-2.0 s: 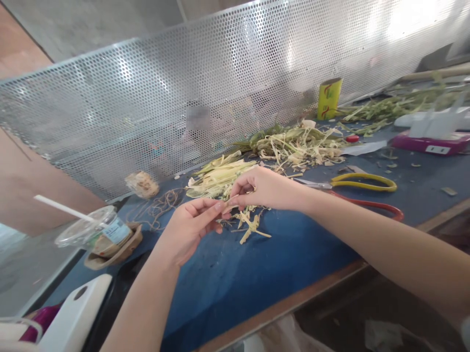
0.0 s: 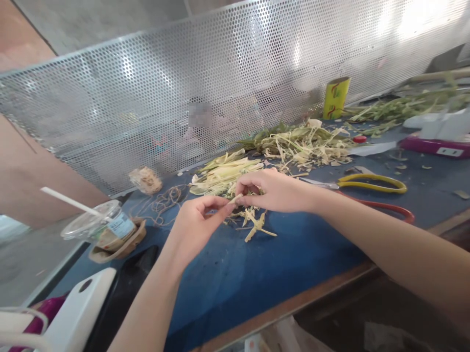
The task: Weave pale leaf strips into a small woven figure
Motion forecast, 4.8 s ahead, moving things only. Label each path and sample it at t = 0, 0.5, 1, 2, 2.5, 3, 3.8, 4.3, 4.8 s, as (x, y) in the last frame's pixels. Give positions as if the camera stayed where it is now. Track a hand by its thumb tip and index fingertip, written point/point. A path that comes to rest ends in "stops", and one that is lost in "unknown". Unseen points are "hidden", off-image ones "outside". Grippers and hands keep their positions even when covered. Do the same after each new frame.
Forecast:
small woven leaf figure: (258, 225) (258, 225) (258, 225) (264, 224) (247, 210) (244, 211) (241, 206) (242, 202) (237, 202)
left hand: (236, 207)/(237, 206) (232, 202)/(234, 198) (239, 204)/(239, 206) (260, 232)/(262, 228) (241, 200)/(239, 201) (238, 199)/(234, 209) (248, 210)/(243, 190) (246, 208)/(246, 198) (244, 202)/(245, 203)
right hand: (241, 200)/(247, 201) (242, 198)/(248, 201) (248, 199)/(254, 205) (251, 196)/(256, 200) (248, 189)/(251, 192) (249, 194)/(253, 194) (247, 199)/(253, 203) (248, 201)/(258, 205) (243, 201)/(255, 207)

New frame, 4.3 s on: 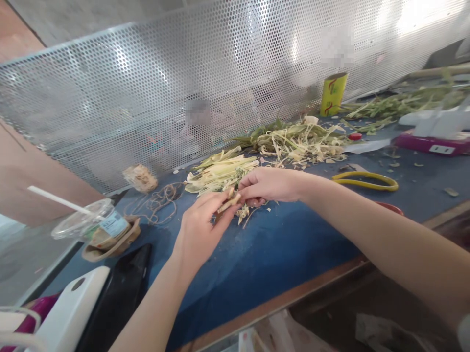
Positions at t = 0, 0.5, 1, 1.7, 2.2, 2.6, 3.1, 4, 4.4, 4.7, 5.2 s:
small woven leaf figure: (234, 200) (229, 201) (230, 205) (233, 205) (226, 198) (230, 203) (232, 203) (228, 200) (222, 199) (221, 199) (230, 209)
left hand: (238, 207)/(239, 196) (235, 201)/(237, 202) (231, 202)/(232, 209) (235, 206)/(235, 200) (229, 199)/(228, 195) (232, 204)/(232, 201) (233, 205)/(232, 200) (230, 200)/(226, 197) (216, 193)/(214, 193) (216, 191)/(212, 189) (236, 204)/(233, 206)
right hand: (240, 200)/(250, 204) (235, 200)/(248, 205) (229, 194)/(246, 204) (229, 184)/(244, 195) (229, 184)/(229, 188) (235, 193)/(236, 194) (238, 196)/(238, 197) (227, 192)/(228, 196) (252, 203)/(249, 207) (240, 202)/(248, 207) (236, 198)/(235, 199)

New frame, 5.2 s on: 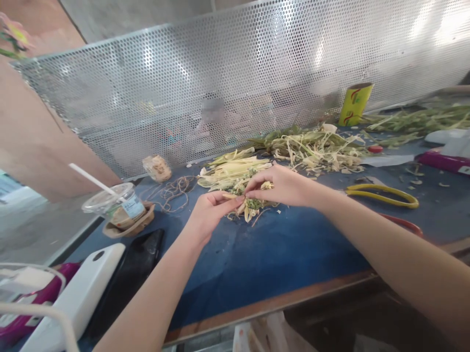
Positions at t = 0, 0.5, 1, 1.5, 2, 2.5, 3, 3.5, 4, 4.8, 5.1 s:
left hand: (251, 199)/(246, 202) (248, 200)/(247, 200) (248, 201)/(251, 205) (243, 195)/(248, 193) (250, 195)/(245, 199) (247, 200)/(239, 205) (244, 198)/(245, 197) (245, 195)/(245, 199) (247, 200)/(249, 198) (241, 196)/(242, 203) (239, 193)/(240, 197)
right hand: (251, 194)/(248, 196) (252, 192)/(254, 196) (256, 193)/(258, 197) (251, 189)/(253, 196) (250, 188)/(252, 197) (251, 199)/(252, 204) (247, 194)/(251, 204) (252, 192)/(256, 194) (253, 201)/(256, 200) (249, 212)/(241, 196) (247, 203)/(250, 212)

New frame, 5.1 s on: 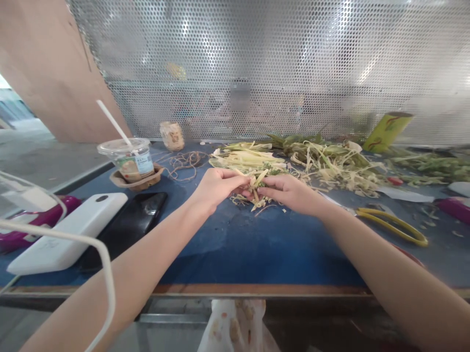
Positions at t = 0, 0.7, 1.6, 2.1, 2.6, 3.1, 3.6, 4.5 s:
small woven leaf figure: (254, 187) (257, 184) (269, 200) (267, 206) (272, 213) (274, 214) stops
left hand: (254, 178)/(253, 183) (260, 176)/(257, 184) (269, 191)/(266, 197) (266, 202)/(266, 203) (270, 210)/(270, 210) (271, 210)/(270, 210) (269, 212)/(272, 213) (266, 210)/(272, 213)
right hand: (259, 190)/(258, 199) (265, 183)/(254, 191) (339, 133)/(330, 134) (345, 164)/(342, 151) unknown

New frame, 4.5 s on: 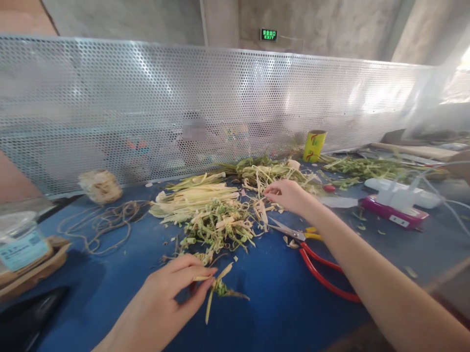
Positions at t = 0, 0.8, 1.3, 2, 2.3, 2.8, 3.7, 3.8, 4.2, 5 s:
small woven leaf figure: (219, 286) (220, 290) (223, 291) (224, 291) (225, 292) stops
left hand: (208, 279)/(219, 277) (212, 280)/(220, 280) (217, 283)/(221, 286) (217, 284)/(221, 286) (217, 285)/(222, 285) (219, 286)/(223, 287) (221, 291)/(219, 295) (219, 288)/(218, 294) stops
right hand: (272, 194)/(267, 195) (219, 188)/(220, 184) unknown

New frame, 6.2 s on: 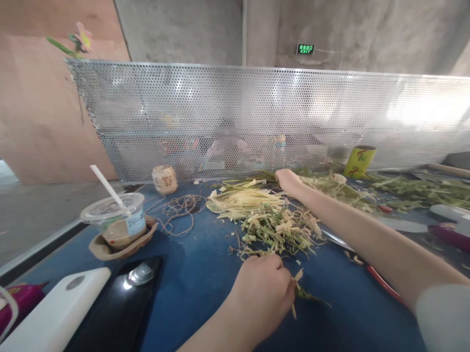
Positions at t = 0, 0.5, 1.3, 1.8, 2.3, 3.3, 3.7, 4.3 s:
small woven leaf figure: (300, 290) (299, 290) (301, 291) (300, 291) (301, 294) (310, 296) stops
long wide pale leaf: hidden (249, 184) (249, 184) (253, 185) (258, 169) (290, 272) (298, 292) (293, 299)
left hand: (293, 279)/(289, 286) (294, 280)/(289, 287) (294, 280)/(289, 286) (294, 279)/(290, 287) (290, 279)/(287, 289) (284, 236)/(272, 228) (287, 237)/(284, 240) (286, 244)/(288, 245)
right hand: (274, 179)/(274, 176) (265, 184)/(265, 181) (258, 188)/(257, 185) (257, 190)/(255, 187) (263, 177)/(263, 173) (291, 237)/(285, 246) (292, 242)/(295, 234) (293, 243)/(295, 237)

